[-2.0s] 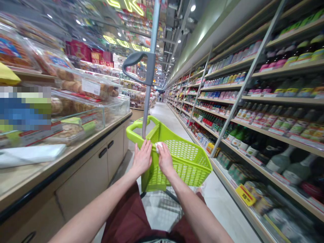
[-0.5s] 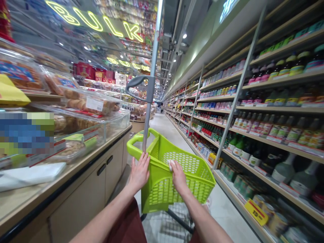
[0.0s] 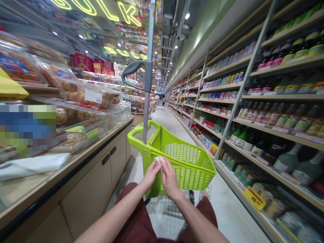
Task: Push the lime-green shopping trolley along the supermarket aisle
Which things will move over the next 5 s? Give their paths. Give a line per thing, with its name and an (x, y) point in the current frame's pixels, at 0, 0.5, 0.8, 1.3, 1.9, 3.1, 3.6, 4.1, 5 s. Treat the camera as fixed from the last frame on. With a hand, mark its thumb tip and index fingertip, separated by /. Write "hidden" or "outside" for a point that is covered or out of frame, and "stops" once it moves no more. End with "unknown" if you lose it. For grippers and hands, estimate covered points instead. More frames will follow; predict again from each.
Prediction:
crumpled white wipe: (158, 160) (151, 154) (152, 156) (153, 168) (168, 167) (190, 167) (188, 162) (188, 159) (182, 172)
left hand: (162, 165)/(162, 158) (147, 169)/(148, 166) (148, 174)/(147, 172) (157, 174)/(156, 173) (168, 182)/(167, 182) unknown
right hand: (164, 171)/(160, 160) (155, 161)/(149, 156) (149, 167)/(144, 164) (159, 177)/(153, 166) (166, 172)/(164, 166) (196, 172)/(191, 163) (190, 167)/(187, 159) (193, 165)/(190, 157) (186, 174)/(186, 171)

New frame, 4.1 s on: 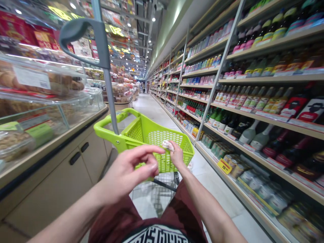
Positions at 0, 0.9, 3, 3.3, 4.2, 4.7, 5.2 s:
lime-green shopping trolley: (145, 146) (145, 146) (145, 146) (145, 146) (151, 151) stops
crumpled white wipe: (168, 145) (161, 159) (179, 164) (176, 165) (189, 168) (173, 162) (162, 157)
right hand: (173, 150)/(169, 143) (165, 160)/(165, 157) (183, 173)/(177, 165) (181, 174)/(175, 165) (193, 181)/(187, 171) (178, 172)/(171, 164) (166, 168)/(159, 161)

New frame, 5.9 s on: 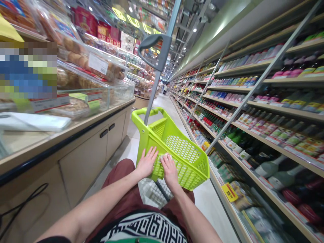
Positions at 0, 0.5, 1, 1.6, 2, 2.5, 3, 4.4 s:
crumpled white wipe: (164, 157) (158, 149) (149, 134) (147, 134) (162, 140) (171, 151) (181, 162) (202, 176)
left hand: (152, 163)/(158, 152) (147, 159)/(152, 147) (139, 155)/(143, 142) (137, 156)/(141, 142) (147, 153)/(152, 140) (158, 160)/(166, 148) (167, 167)/(176, 157) (187, 178)/(195, 170)
right hand: (166, 166)/(161, 159) (159, 158)/(153, 151) (149, 144)/(144, 137) (146, 145)/(142, 139) (160, 151)/(156, 144) (171, 162)/(167, 154) (179, 172)/(176, 164) (203, 189)/(201, 176)

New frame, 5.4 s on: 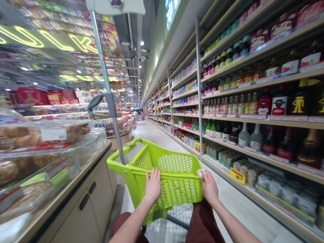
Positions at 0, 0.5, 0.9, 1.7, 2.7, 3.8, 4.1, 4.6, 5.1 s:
lime-green shopping trolley: (158, 179) (159, 177) (159, 177) (159, 177) (163, 174) (161, 172) (164, 172) stops
crumpled white wipe: (200, 173) (173, 167) (173, 170) (173, 174) (146, 166) (153, 164) (154, 164) (154, 167) (165, 164)
left hand: (159, 185)/(160, 171) (171, 181)/(173, 167) (181, 175)/(180, 175) (170, 177)/(174, 174) (146, 170)/(147, 167) (150, 167)/(153, 165) (152, 167)/(154, 165) (153, 176)/(154, 160) (155, 173)/(156, 163)
right hand: (204, 181)/(199, 171) (173, 180)/(171, 168) (187, 181)/(183, 171) (185, 183)/(180, 175) (185, 178)/(181, 169) (187, 178)/(181, 168) (190, 176)/(184, 167) (152, 167)/(151, 160) (170, 169)/(164, 161)

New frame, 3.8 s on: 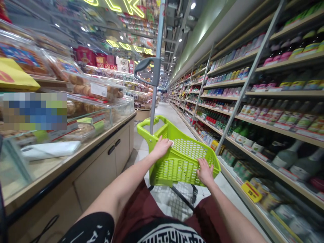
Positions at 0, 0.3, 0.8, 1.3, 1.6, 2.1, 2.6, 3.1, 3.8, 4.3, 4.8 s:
crumpled white wipe: (172, 144) (173, 144) (173, 148) (184, 149) (178, 150) (184, 152) (184, 151) (185, 148) (189, 147) (204, 156) (201, 156)
left hand: (169, 146)/(172, 145) (170, 146)/(172, 146) (170, 154)/(174, 141) (173, 153)/(176, 145) (172, 154)/(176, 147) (182, 150)/(181, 145) (185, 153)/(182, 152) (185, 150)/(184, 146) (186, 149)/(187, 147) (177, 152)/(180, 148) (176, 153)/(180, 147)
right hand: (201, 170)/(197, 159) (204, 170)/(200, 160) (171, 147)/(171, 140) (187, 155)/(183, 146) (177, 153)/(177, 146) (186, 152)/(185, 149) (188, 150)/(186, 151) (189, 151)/(188, 148) (191, 151)/(191, 142) (205, 160)/(200, 153) (203, 160)/(200, 155)

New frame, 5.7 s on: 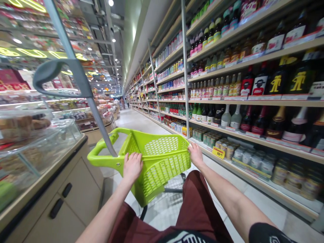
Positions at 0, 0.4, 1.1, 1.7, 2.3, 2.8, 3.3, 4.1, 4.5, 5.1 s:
lime-green shopping trolley: (146, 163) (148, 163) (147, 166) (148, 164) (148, 162) (150, 162) (151, 159) stops
crumpled white wipe: (190, 147) (166, 152) (114, 113) (123, 139) (127, 146) (136, 154) (142, 152) (149, 151) (149, 152) (143, 158)
left hand: (142, 160)/(143, 156) (144, 161)/(146, 156) (118, 156)/(115, 146) (123, 160)/(124, 149) (122, 159)/(119, 147) (121, 160)/(122, 150) (124, 158)/(124, 150) (131, 157)/(131, 149) stops
right hand: (190, 151)/(186, 150) (171, 156)/(164, 152) (123, 122)/(110, 115) (128, 144)/(121, 144) (132, 152)/(126, 151) (145, 157)/(135, 153) (150, 158)/(140, 152) (155, 159)/(147, 149) (155, 158)/(147, 151) (151, 165)/(141, 158)

